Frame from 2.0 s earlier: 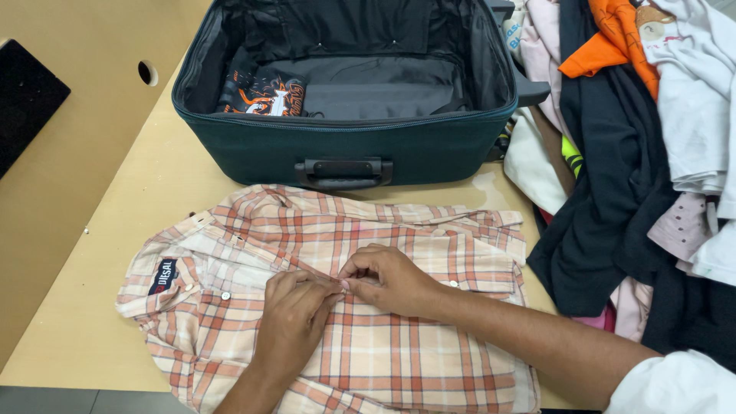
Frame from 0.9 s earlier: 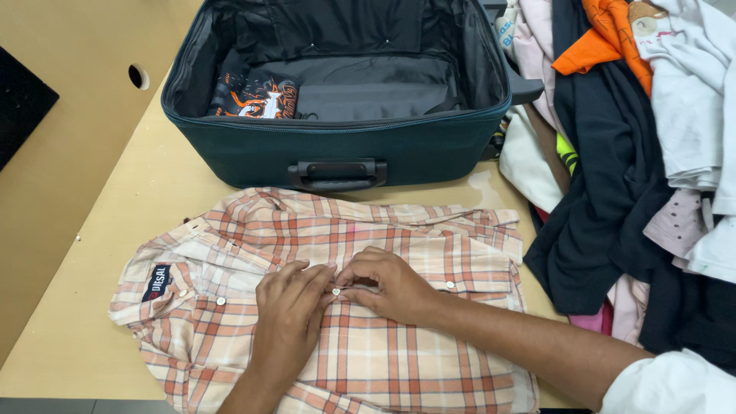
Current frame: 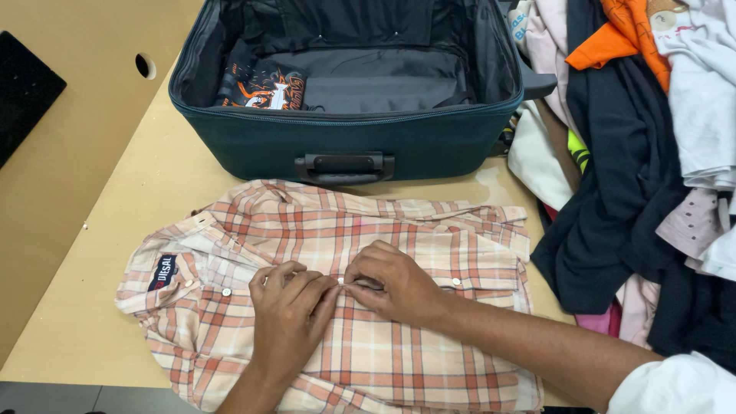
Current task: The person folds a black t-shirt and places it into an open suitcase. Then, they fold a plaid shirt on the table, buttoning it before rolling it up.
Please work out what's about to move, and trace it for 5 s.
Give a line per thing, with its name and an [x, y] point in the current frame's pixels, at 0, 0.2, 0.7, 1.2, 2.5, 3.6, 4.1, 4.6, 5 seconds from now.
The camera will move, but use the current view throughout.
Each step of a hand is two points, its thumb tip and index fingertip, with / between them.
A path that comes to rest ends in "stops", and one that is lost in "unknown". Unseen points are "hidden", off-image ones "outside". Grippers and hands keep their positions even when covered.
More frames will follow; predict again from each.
left hand: [337, 292]/[332, 280] [337, 292]/[330, 281] [335, 292]/[329, 281] [333, 293]/[325, 282] [257, 290]/[255, 278] [276, 289]/[269, 288] stops
right hand: [346, 293]/[349, 284] [345, 295]/[348, 286] [343, 295]/[344, 289] [344, 287]/[335, 280] [344, 297]/[332, 257] [281, 285]/[282, 277] stops

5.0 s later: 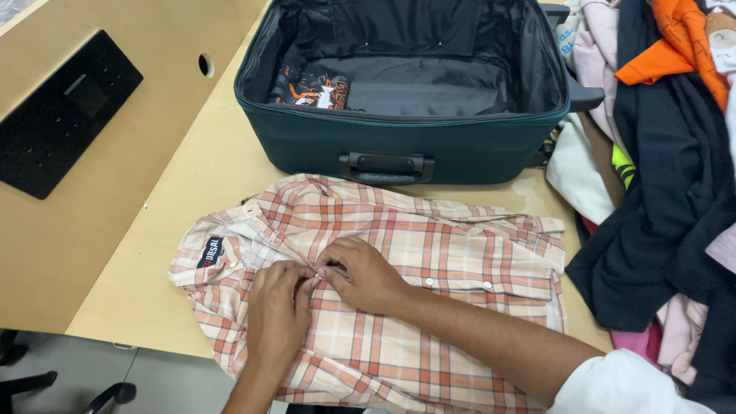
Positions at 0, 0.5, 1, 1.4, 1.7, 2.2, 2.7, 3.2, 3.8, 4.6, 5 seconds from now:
peach plaid button-up shirt: [368, 297] [368, 297] [369, 297] [369, 296] [366, 293] [365, 283] stops
left hand: [314, 279]/[309, 275] [316, 279]/[310, 276] [320, 283]/[313, 277] [314, 280]/[309, 278] [315, 280]/[308, 275] [309, 278]/[309, 276] [312, 287]/[313, 251] [309, 283]/[307, 271] stops

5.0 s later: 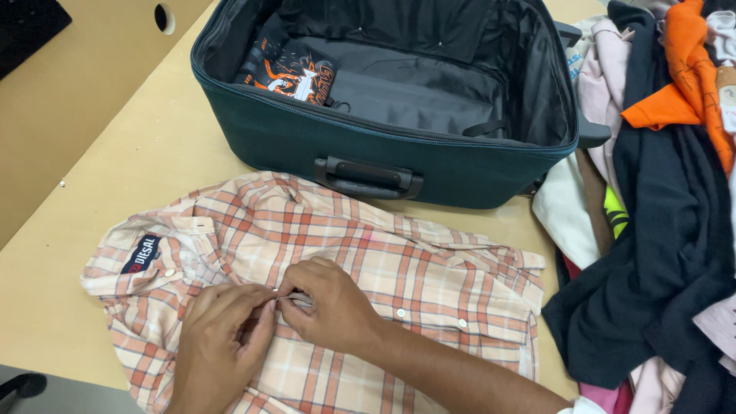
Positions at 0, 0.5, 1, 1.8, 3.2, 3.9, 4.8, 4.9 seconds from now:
left hand: [270, 312]/[269, 293] [241, 297]/[238, 270] [187, 292]/[188, 285] [209, 299]/[205, 291] [190, 298]/[186, 271] [201, 299]/[204, 288] [202, 301]/[201, 299] [200, 302]/[202, 299]
right hand: [281, 308]/[289, 298] [286, 316]/[291, 309] [281, 311]/[298, 312] [211, 286]/[211, 280] [208, 303]/[217, 294] [212, 303]/[222, 301] stops

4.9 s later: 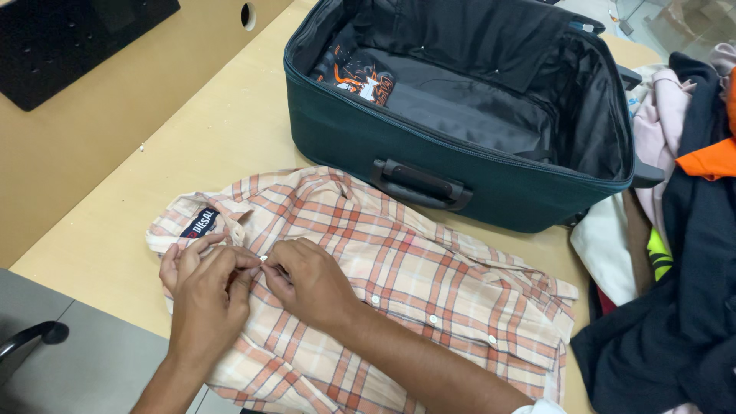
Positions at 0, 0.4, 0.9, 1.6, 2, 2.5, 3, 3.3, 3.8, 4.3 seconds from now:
peach plaid button-up shirt: [365, 302] [362, 302] [362, 301] [360, 301] [360, 301] [361, 301] [361, 311] [369, 320] [372, 329] [378, 333]
left hand: [251, 271]/[253, 268] [253, 271]/[255, 268] [253, 272]/[255, 271] [246, 270]/[247, 259] [247, 270]/[247, 257] [247, 270]/[249, 255] [233, 302]/[245, 258] [212, 325]/[233, 259] [172, 333]/[205, 274] [189, 393]/[199, 358]
right hand: [266, 272]/[276, 270] [267, 274]/[273, 265] [266, 278]/[278, 274] [262, 276]/[265, 264] [261, 280]/[265, 270] [261, 285]/[263, 272] [336, 327]/[340, 274] [414, 330]/[448, 278] [428, 348]/[445, 291] outside

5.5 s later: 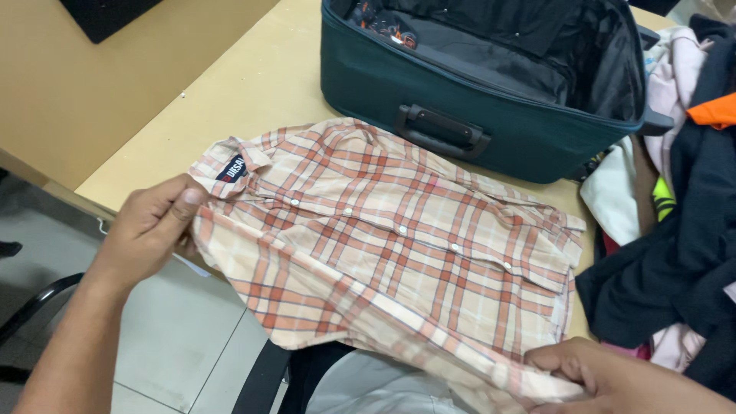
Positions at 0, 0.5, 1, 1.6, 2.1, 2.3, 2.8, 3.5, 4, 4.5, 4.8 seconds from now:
peach plaid button-up shirt: [393, 259] [398, 260] [392, 255] [395, 258] [397, 244] [401, 239] [385, 257] [390, 249] stops
left hand: [197, 191]/[206, 217] [225, 195]/[214, 203] [227, 225]/[222, 227] [308, 145]/[302, 121] [323, 128]/[311, 120] [308, 112]/[305, 98] [294, 149]/[311, 131] [301, 113]/[304, 98] [285, 110]/[313, 121] [339, 120]/[299, 106] [308, 116]/[318, 110]
right hand: [532, 404]/[519, 376] [553, 300]/[542, 291] [502, 340]/[518, 274] [534, 219]/[549, 196] [598, 184]/[622, 171] [599, 201]/[632, 188] [543, 211]/[555, 189] [587, 196]/[601, 193] [493, 313]/[500, 278] [510, 294]/[524, 290] [561, 304]/[559, 280]

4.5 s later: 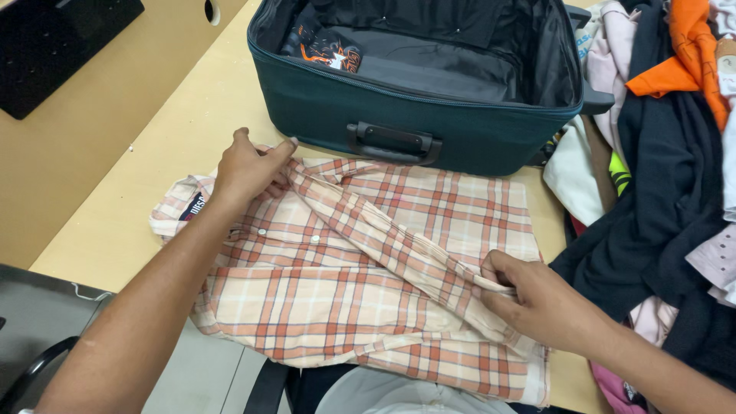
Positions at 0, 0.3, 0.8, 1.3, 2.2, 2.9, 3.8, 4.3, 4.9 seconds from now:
left hand: [285, 147]/[245, 137] [255, 147]/[266, 138] [239, 165]/[244, 151] [250, 163]/[243, 148] [223, 163]/[235, 150] [241, 170]/[224, 158] [231, 177]/[236, 146] [236, 172]/[246, 148] [227, 188]/[243, 154]
right hand: [478, 296]/[492, 289] [528, 298]/[523, 274] [501, 367]/[479, 317] [496, 199]/[515, 184] [555, 215]/[543, 208] [535, 235]/[523, 219] [522, 257]/[515, 241] [466, 309]/[474, 292] [504, 328]/[497, 322]

